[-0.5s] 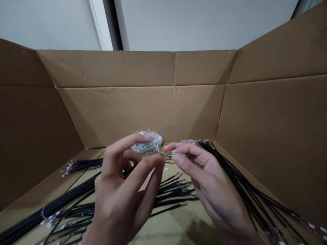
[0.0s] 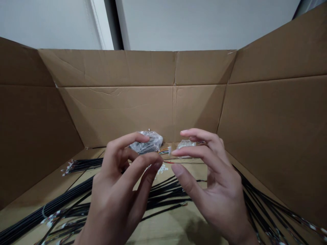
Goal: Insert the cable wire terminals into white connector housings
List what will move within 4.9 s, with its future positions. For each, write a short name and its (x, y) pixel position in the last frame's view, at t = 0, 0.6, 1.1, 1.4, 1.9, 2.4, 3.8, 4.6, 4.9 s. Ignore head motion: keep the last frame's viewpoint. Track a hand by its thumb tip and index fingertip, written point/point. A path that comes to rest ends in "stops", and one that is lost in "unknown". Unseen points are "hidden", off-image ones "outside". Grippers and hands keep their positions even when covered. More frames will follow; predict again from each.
black cable with colored wires: (128, 173) (128, 173) (126, 174) (125, 175) (165, 160) stops
white connector housing: (170, 150) (171, 152) (173, 155) (173, 157) (174, 160) (173, 161) (173, 164) stops
left hand: (148, 165)/(158, 164) (148, 162)/(165, 164) (177, 171)/(176, 167) (151, 164)/(166, 166) (149, 165)/(163, 164) (147, 165)/(162, 163) (150, 168)/(159, 169) stops
right hand: (174, 161)/(171, 160) (169, 153)/(165, 162) (174, 151)/(170, 153) (168, 156)/(169, 160) (167, 160)/(172, 167) (168, 160)/(171, 168) (168, 162)/(170, 171) stops

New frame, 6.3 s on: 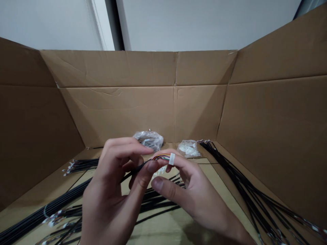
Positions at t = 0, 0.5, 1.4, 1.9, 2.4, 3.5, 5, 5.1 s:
black cable with colored wires: (132, 172) (130, 172) (167, 160) (167, 163) stops
white connector housing: (172, 159) (172, 155) (180, 162) (178, 163) (178, 165) (177, 168) stops
left hand: (147, 160)/(153, 155) (147, 159)/(156, 160) (155, 165)/(169, 172) (155, 167)/(164, 174) (154, 167)/(164, 175) (152, 169)/(163, 176) (150, 172)/(161, 175) (152, 173)/(160, 175)
right hand: (145, 177)/(153, 175) (148, 175)/(156, 177) (182, 158)/(180, 167) (173, 162)/(177, 171) (171, 164)/(175, 172) (172, 167)/(177, 177) stops

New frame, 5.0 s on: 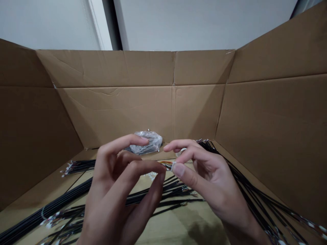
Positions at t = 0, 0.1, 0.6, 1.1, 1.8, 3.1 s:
black cable with colored wires: (165, 164) (165, 164) (167, 164) (138, 173) (133, 177) (109, 193)
white connector housing: (174, 166) (173, 166) (173, 165) (173, 167) (170, 168) (160, 140)
left hand: (148, 171)/(159, 175) (150, 172)/(158, 175) (157, 168)/(161, 171) (152, 163)/(159, 162) (155, 168)/(158, 165) (155, 141)/(152, 135)
right hand: (169, 163)/(174, 176) (169, 164)/(174, 176) (170, 162)/(174, 176) (169, 167)/(173, 178) (166, 166)/(170, 178) (119, 196)/(118, 183)

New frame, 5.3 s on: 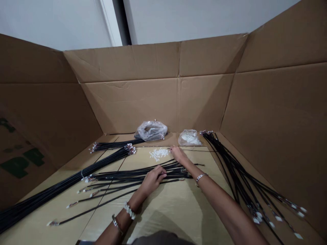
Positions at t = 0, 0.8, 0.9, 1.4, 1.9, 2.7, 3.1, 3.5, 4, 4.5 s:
black cable with colored wires: hidden hidden (140, 182) (145, 158) (154, 134) (140, 138) (139, 139) (139, 139) (142, 139) (161, 128)
white connector housing: hidden (182, 142) (187, 139) (191, 115) (190, 119) (168, 127) (169, 126) (169, 125) (170, 124) hidden
left hand: (168, 177)/(168, 171) (167, 174)/(168, 167) (167, 171)/(166, 164) (168, 146)/(169, 142) (169, 127)/(168, 136) (157, 127)/(160, 130) (158, 129)/(160, 132) (157, 128)/(159, 132) (157, 128)/(160, 137) (160, 127)/(160, 139)
right hand: (166, 152)/(167, 148) (179, 134)/(179, 133) (183, 131)/(182, 130) (190, 111)/(187, 112) (188, 110)/(191, 119) (163, 129)/(163, 126) (164, 126)/(163, 128) (163, 125)/(163, 125) stops

